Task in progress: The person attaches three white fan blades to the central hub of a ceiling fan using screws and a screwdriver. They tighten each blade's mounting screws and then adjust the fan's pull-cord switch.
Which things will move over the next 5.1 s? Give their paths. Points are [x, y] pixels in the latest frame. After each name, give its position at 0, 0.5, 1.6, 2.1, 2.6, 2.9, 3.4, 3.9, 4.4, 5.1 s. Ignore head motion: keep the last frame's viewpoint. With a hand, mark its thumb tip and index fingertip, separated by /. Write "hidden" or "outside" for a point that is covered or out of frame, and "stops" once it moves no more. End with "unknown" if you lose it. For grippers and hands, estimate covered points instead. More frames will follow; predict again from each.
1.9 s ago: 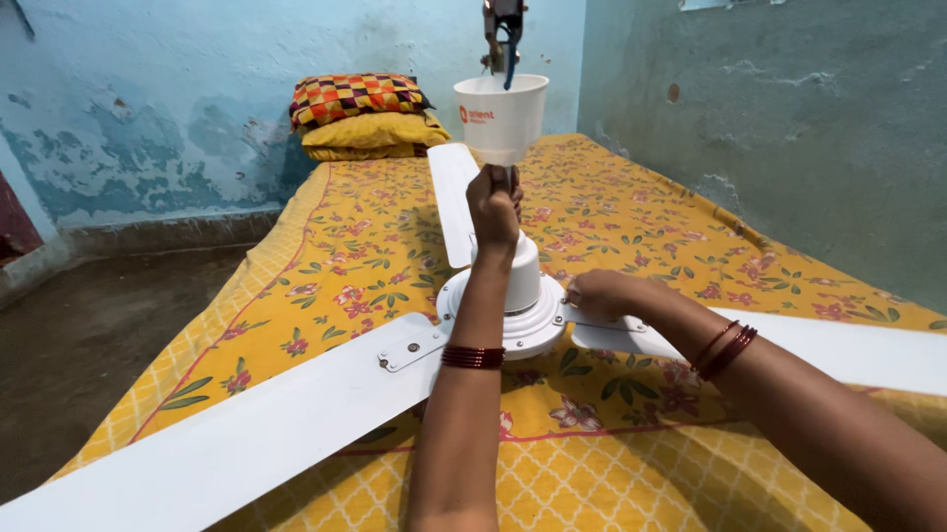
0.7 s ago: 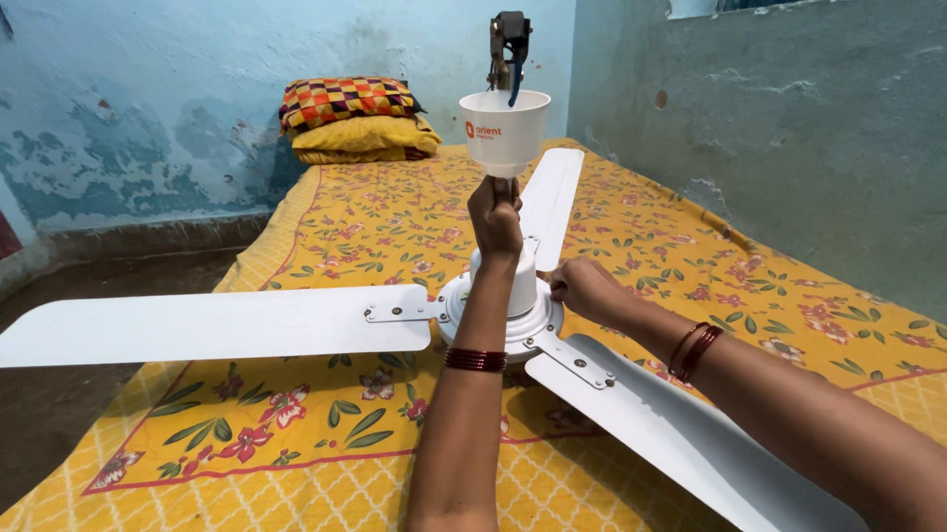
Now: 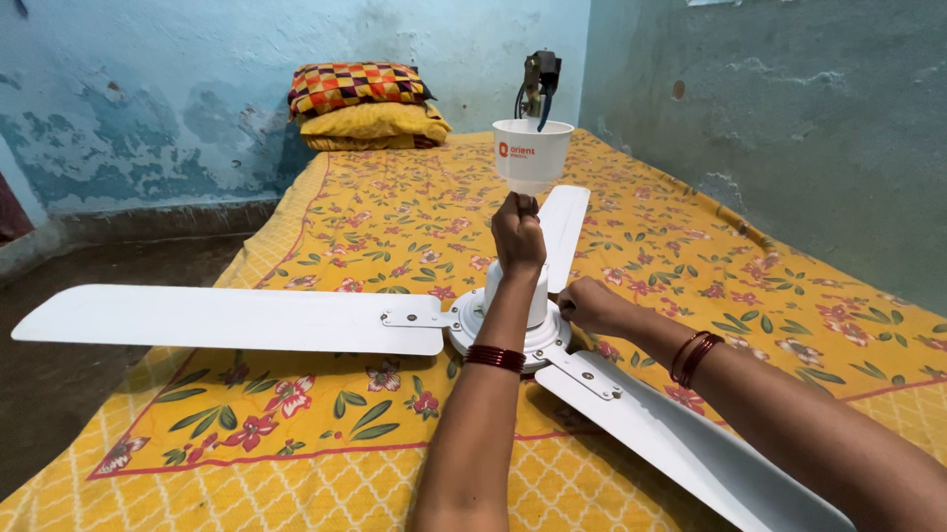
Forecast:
small red-handled screwdriver: hidden hidden hidden hidden [596, 268] [566, 272] stops
left hand: [520, 200]/[532, 210] [524, 201]/[533, 212] [567, 221]/[557, 203] [731, 455]/[749, 420] [760, 527]/[780, 498] [725, 499]/[745, 478] [530, 264]/[525, 251] [500, 268]/[478, 259] [503, 272]/[497, 272] [504, 274]/[497, 272]
right hand: [564, 314]/[566, 313] [569, 307]/[568, 306] [626, 415]/[597, 338] [643, 329]/[649, 334] [597, 274]/[605, 273] [564, 260]/[565, 258] [569, 264]/[569, 256] [568, 266]/[568, 257] [563, 258]/[566, 255] [562, 257]/[565, 256]

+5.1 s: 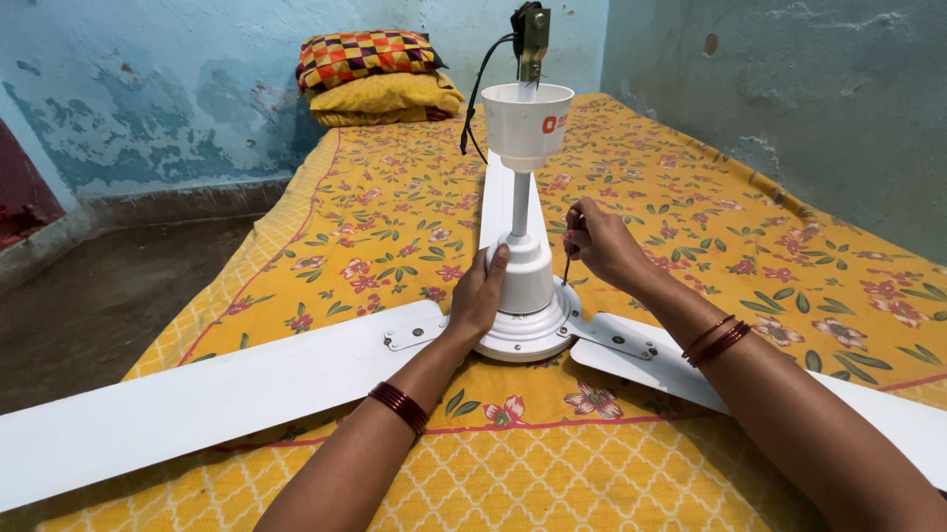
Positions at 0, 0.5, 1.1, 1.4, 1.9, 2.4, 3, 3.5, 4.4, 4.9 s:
small red-handled screwdriver: [571, 244] [561, 248] [569, 248] [567, 246] [573, 244] [569, 247] [563, 250] [582, 210] [535, 307] [533, 308]
left hand: [504, 250]/[500, 247] [506, 250]/[501, 249] [511, 253]/[503, 254] [512, 252]/[502, 253] [506, 253]/[500, 251] [508, 254]/[499, 251] [509, 256]/[499, 254] [475, 262]/[456, 263] [473, 308]/[442, 298] [473, 310]/[444, 305]
right hand: [569, 230]/[573, 229] [558, 247]/[558, 227] [569, 234]/[570, 225] [566, 239]/[568, 230] [574, 232]/[575, 223] [573, 234]/[568, 227] [562, 242]/[563, 231] [589, 194]/[591, 186] [534, 297]/[539, 275] [535, 296]/[540, 275]

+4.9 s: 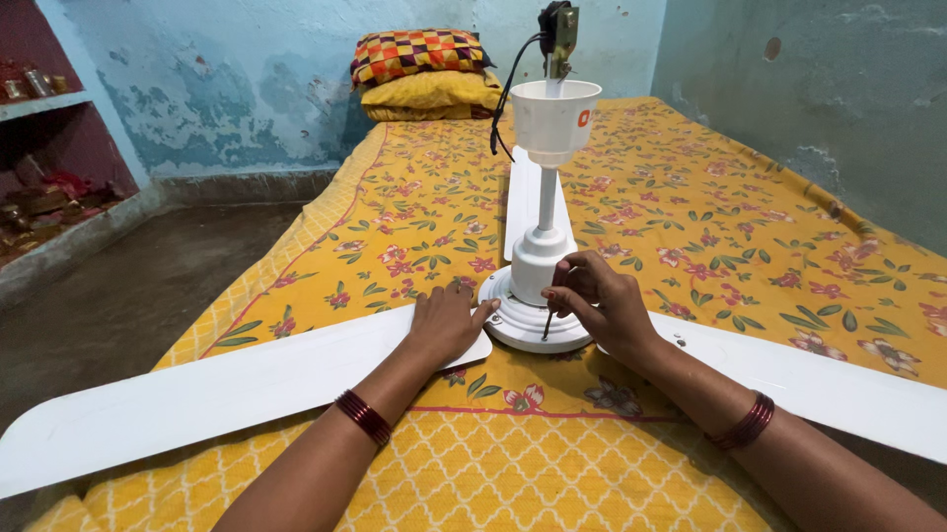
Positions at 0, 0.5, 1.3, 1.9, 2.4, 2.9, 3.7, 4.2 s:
left hand: [494, 302]/[467, 296] [536, 322]/[534, 295] [546, 330]/[544, 311] [546, 330]/[542, 314] [545, 330]/[543, 316] [541, 331]/[540, 317] [532, 330]/[548, 318] [538, 330]/[535, 320]
right hand: [554, 291]/[561, 271] [550, 290]/[555, 271] [553, 288]/[558, 269] [553, 287]/[558, 269] [548, 286]/[552, 274] [544, 289]/[552, 278] stops

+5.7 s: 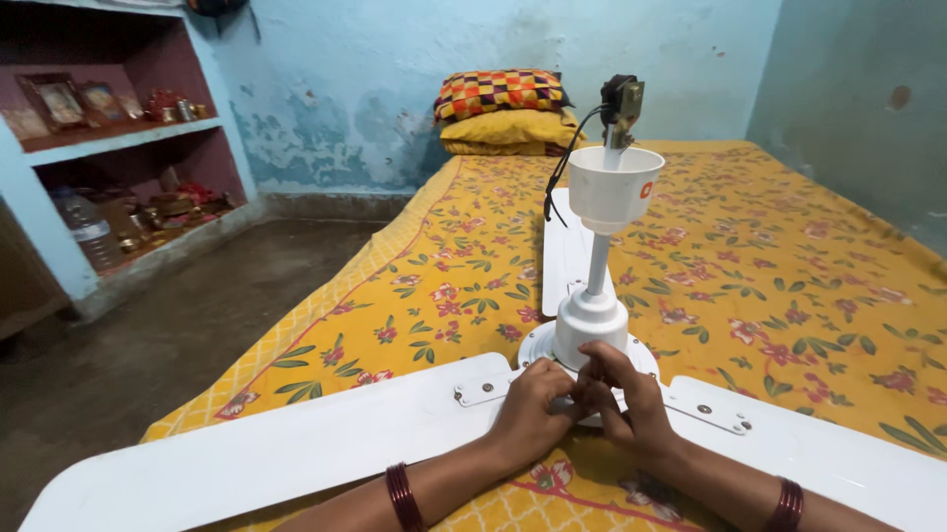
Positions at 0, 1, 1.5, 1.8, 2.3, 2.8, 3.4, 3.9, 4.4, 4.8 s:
small red-handled screwdriver: [587, 386] [590, 361] [595, 359] [594, 363] [595, 366] stops
left hand: [583, 409]/[586, 396] [604, 401]/[589, 392] [606, 402]/[596, 389] [605, 404]/[598, 394] [598, 403]/[597, 394] [605, 403]/[597, 392] [605, 404]/[599, 391] [603, 391]/[599, 378] stops
right hand: [594, 386]/[584, 348] [584, 363]/[576, 330] [595, 359]/[581, 329] [596, 362]/[582, 335] [594, 367]/[584, 338] [598, 363]/[581, 329] [598, 370]/[586, 335] stops

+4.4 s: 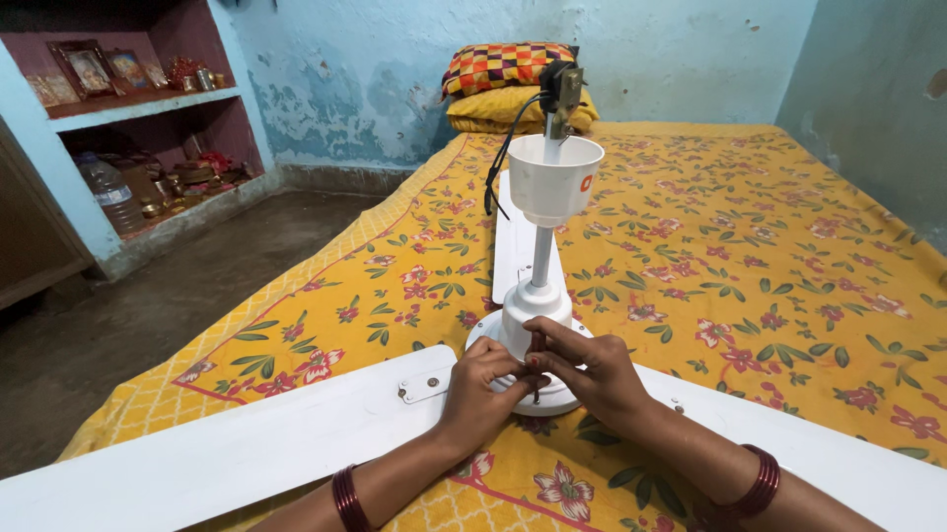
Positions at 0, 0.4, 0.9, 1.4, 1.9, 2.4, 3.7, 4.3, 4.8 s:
left hand: [540, 385]/[538, 371] [539, 384]/[537, 370] [545, 391]/[542, 375] [543, 393]/[540, 375] [545, 393]/[538, 378] [539, 391]/[540, 379] [528, 366]/[526, 361] [535, 376]/[531, 370] [541, 382]/[538, 374]
right hand: [538, 363]/[532, 323] [538, 361]/[531, 321] [548, 346]/[530, 315] [546, 347]/[536, 333] [544, 344]/[532, 328] [546, 350]/[534, 337] [553, 339]/[548, 328] stops

